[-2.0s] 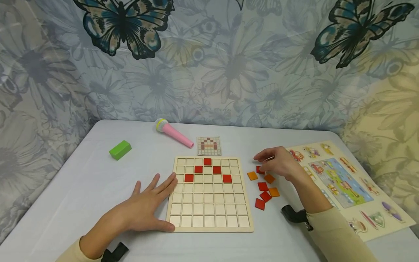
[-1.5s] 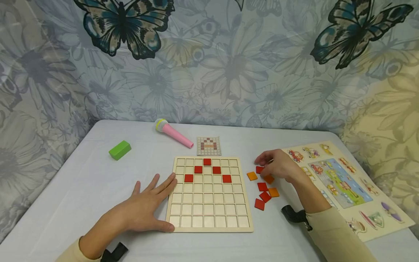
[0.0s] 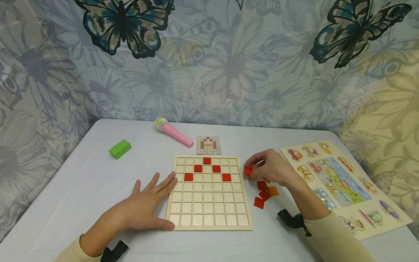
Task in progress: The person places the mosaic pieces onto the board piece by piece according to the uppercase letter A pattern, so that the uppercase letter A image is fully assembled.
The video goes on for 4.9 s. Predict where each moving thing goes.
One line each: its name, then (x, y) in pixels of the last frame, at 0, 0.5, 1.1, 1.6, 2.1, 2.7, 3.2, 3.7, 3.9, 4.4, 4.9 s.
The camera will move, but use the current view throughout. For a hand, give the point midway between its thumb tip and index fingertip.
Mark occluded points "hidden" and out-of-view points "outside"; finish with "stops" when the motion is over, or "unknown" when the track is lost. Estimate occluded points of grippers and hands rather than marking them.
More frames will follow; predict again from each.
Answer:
red square mosaic tile: (248, 170) (238, 178) (231, 185) stops
right hand: (253, 173) (242, 180) (237, 187) (236, 189) (235, 189) (235, 189) (236, 186) (256, 200) (261, 205) (264, 207) (264, 208)

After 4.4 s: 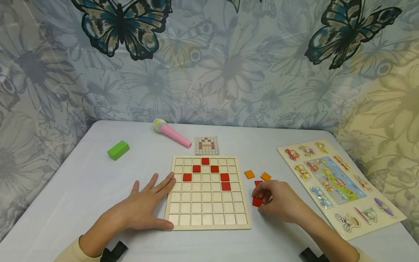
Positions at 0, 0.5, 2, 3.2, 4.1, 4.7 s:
red square mosaic tile: (257, 202) (255, 204) (212, 187) (187, 185) stops
right hand: (262, 206) (262, 207) (219, 190) (193, 189) stops

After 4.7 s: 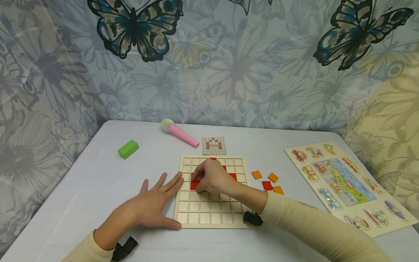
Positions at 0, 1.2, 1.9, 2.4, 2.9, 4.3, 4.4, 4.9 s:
right hand: (200, 188) (214, 184) (247, 175) (266, 173) (272, 180) (273, 183) (273, 183) (267, 184)

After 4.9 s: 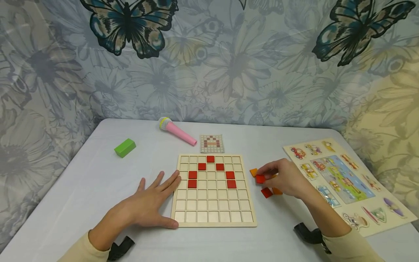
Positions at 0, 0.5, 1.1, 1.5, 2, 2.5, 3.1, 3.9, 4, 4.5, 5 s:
red square mosaic tile: (260, 179) (253, 184) (245, 187) (240, 188) (235, 191) (233, 192) stops
right hand: (265, 182) (257, 186) (250, 189) (246, 191) (242, 193) (239, 195) (238, 196) (239, 196) (239, 196) (245, 191) (261, 189)

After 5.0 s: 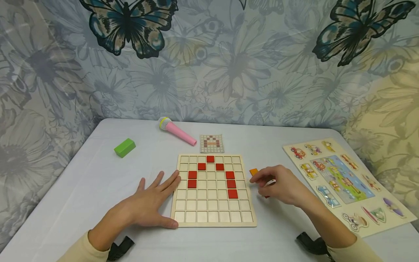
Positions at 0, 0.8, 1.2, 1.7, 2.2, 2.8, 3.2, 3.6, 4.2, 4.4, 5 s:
red square mosaic tile: (266, 196) (266, 196) (267, 193) (266, 194) (265, 193) (257, 189) (251, 187) (243, 186) (227, 186) (223, 186) (209, 190)
right hand: (261, 189) (273, 195) (273, 196) (273, 196) (272, 195) (264, 191) (257, 188) (249, 187) (235, 188) (230, 188) (216, 193)

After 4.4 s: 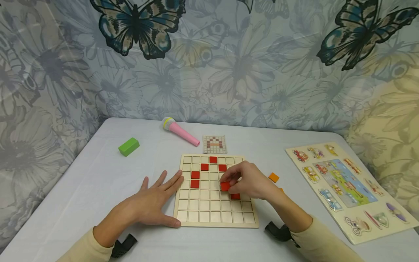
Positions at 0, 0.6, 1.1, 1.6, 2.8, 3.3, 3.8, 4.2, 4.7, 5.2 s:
red square mosaic tile: (225, 186) (211, 190) (206, 189) (198, 192) (195, 194) stops
right hand: (233, 188) (218, 193) (212, 193) (204, 195) (201, 195) (223, 178) (248, 169) (255, 167) (261, 169) (264, 174)

